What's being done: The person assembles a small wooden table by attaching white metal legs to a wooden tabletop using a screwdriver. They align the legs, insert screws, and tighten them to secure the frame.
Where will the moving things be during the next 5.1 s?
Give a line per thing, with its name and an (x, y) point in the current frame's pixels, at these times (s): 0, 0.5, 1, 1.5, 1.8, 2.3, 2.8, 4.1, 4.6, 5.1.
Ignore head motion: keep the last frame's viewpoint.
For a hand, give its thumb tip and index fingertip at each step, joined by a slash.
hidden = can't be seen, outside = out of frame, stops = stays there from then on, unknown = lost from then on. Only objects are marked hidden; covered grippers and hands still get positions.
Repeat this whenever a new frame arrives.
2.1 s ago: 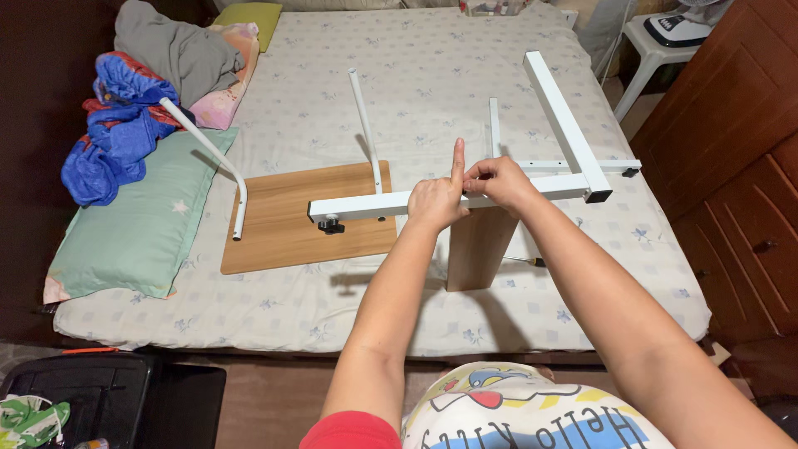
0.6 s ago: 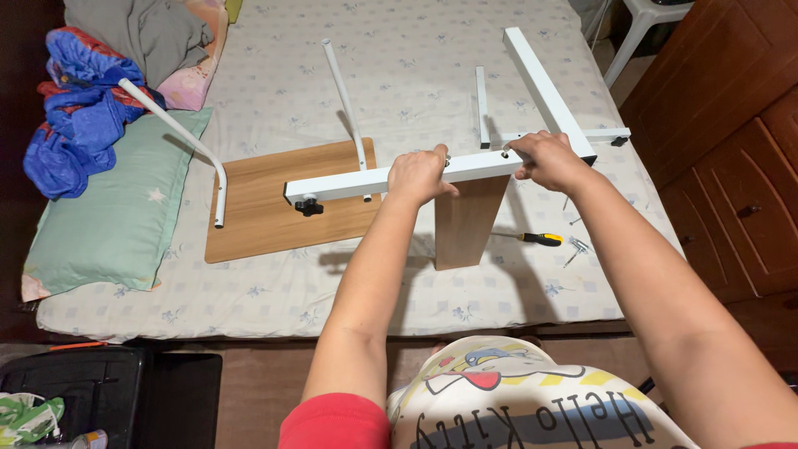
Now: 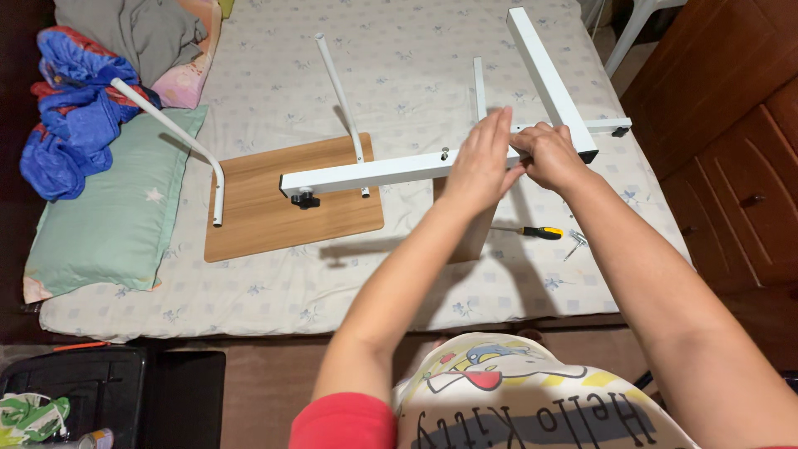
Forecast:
yellow and black screwdriver: (531, 231) (531, 231) (531, 231) (531, 231) (531, 231) (538, 254) (622, 163) (580, 27) (573, 40) (576, 44)
white metal T-shaped leg frame with knob: (451, 162) (452, 167) (447, 166) (459, 160) (457, 157) (463, 153) (465, 170) (461, 173) stops
metal screw: (501, 147) (501, 147) (501, 147) (501, 147) (501, 147) (501, 147) (501, 147) (515, 160) stops
left hand: (522, 172)/(505, 108) (505, 185)/(481, 154) (498, 179)/(480, 150) (496, 179)/(476, 154) (492, 176)/(476, 147) (498, 176)/(479, 145) (506, 184)/(489, 158) (505, 188)/(492, 166) stops
right hand: (526, 166)/(513, 153) (518, 174)/(508, 148) (529, 170)/(537, 130) (587, 225)/(581, 219) (568, 261)/(563, 258) (545, 288)/(533, 287) (582, 162)/(590, 132) outside outside outside

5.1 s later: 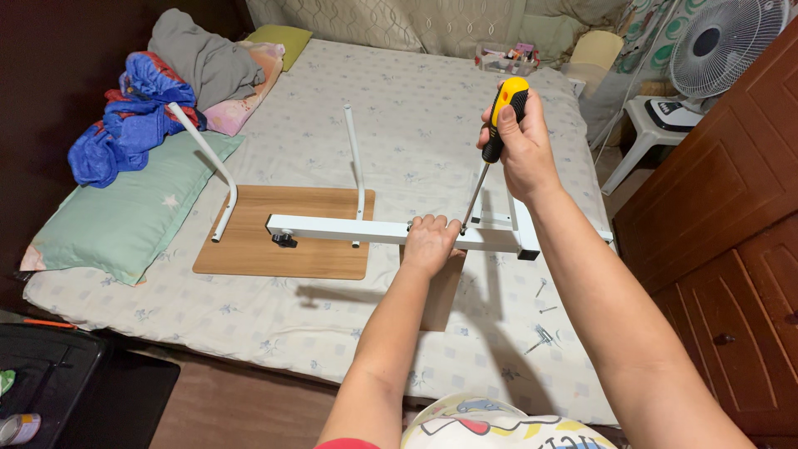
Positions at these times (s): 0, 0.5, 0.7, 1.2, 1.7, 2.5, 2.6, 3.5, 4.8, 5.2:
yellow and black screwdriver: (495, 142) (501, 140) (498, 139) (487, 148) (487, 145) (483, 154) (487, 152) (481, 157) (471, 144) (478, 141)
right hand: (508, 104)/(501, 89) (519, 100)/(511, 87) (530, 96)/(508, 86) (478, 119)/(498, 87) (493, 114)/(496, 83) (473, 137)/(485, 99) (467, 136)/(489, 101) (472, 139)/(487, 107) (462, 141)/(462, 116) (459, 147)/(464, 123)

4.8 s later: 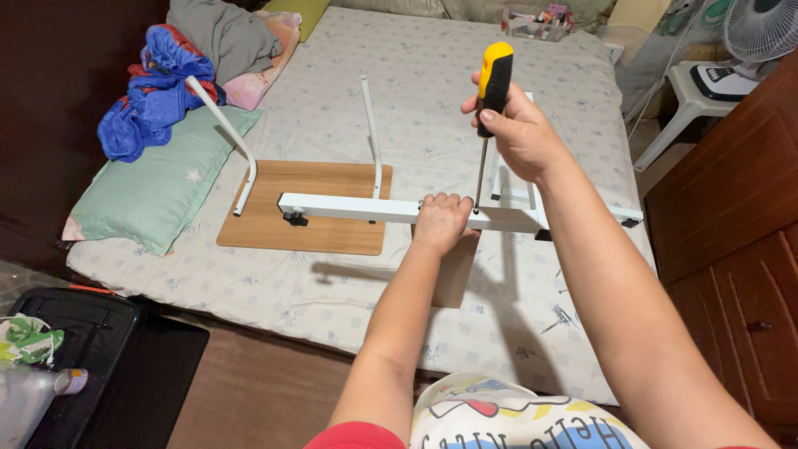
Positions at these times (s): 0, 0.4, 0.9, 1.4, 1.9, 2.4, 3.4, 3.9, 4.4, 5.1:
yellow and black screwdriver: (489, 117) (497, 114) (490, 115) (499, 119) (493, 119) (488, 124) (500, 139) (493, 135) (485, 134) (477, 130)
right hand: (481, 114)/(481, 87) (477, 121)/(484, 95) (484, 116)/(476, 102) (477, 128)/(481, 115) (491, 121)/(484, 103) (488, 115)/(495, 64) (513, 109)/(498, 79) (472, 100)/(485, 90) (494, 107)/(484, 70) (459, 122)/(478, 64)

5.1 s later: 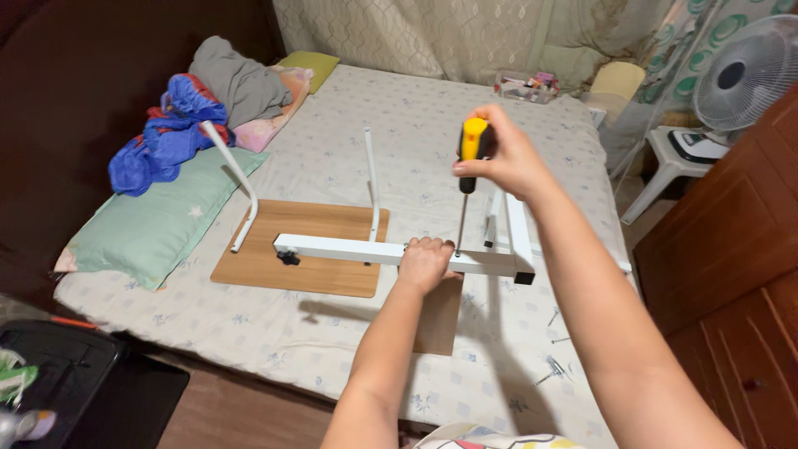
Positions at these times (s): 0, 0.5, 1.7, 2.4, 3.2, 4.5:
right hand: (451, 171)/(467, 122) (442, 157)/(455, 116) (473, 152)/(475, 123) (456, 145)/(466, 126) (469, 167)/(472, 139) (458, 158)/(478, 133)

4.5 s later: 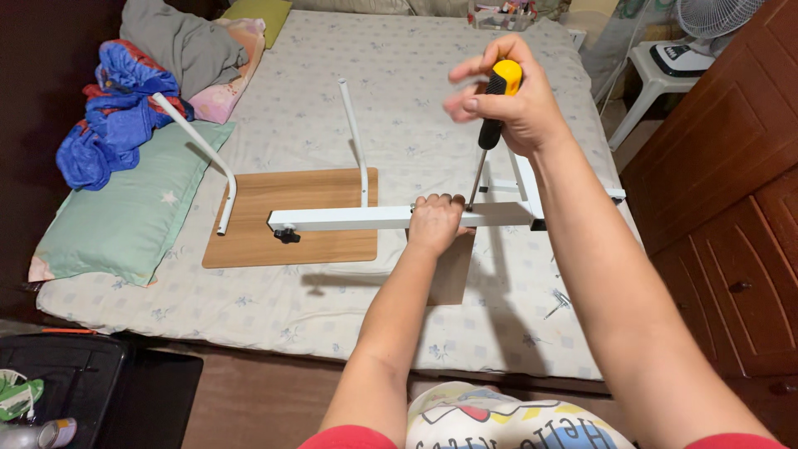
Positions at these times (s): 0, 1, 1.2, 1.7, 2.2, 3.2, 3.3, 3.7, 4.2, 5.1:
left hand: (467, 233)/(456, 208) (482, 237)/(457, 213) (488, 234)/(457, 214) (494, 230)/(464, 210) (488, 227)/(456, 205) (488, 232)/(455, 215) (490, 234)/(457, 216) (491, 233)/(460, 213) (480, 238)/(457, 212) (471, 230)/(468, 216)
right hand: (469, 104)/(490, 71) (483, 107)/(491, 95) (464, 78)/(482, 77) (477, 85)/(484, 81) (481, 84)/(484, 84) (491, 86)/(483, 80) (466, 76)/(469, 72) (485, 101)/(489, 79) (492, 88)/(484, 73) (476, 83)/(491, 81)

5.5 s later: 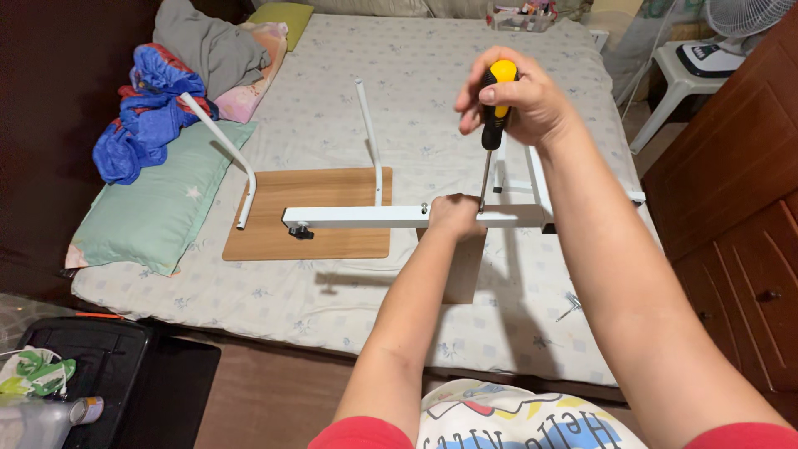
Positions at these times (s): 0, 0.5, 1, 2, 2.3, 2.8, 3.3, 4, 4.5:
yellow and black screwdriver: (493, 130) (495, 130) (493, 133) (488, 126) (488, 116) (490, 119) (498, 115) (485, 96) (488, 103)
metal screw: (481, 210) (480, 209) (480, 207) (480, 203) (484, 199) (482, 202) (487, 201) (495, 200) (495, 200)
left hand: (476, 230)/(474, 215) (502, 230)/(475, 213) (499, 231)/(477, 212) (499, 225)/(478, 209) (502, 220)/(479, 204) (499, 220)/(480, 203) (499, 206)/(481, 181) (446, 223)/(437, 201) (446, 223)/(436, 202)
right hand: (481, 92)/(476, 70) (491, 85)/(486, 75) (495, 109)/(488, 100) (463, 120)/(474, 116) (466, 108)/(476, 104) (471, 119)/(473, 112) (478, 110)/(490, 121) (471, 84)/(476, 101) (469, 94)/(476, 113)

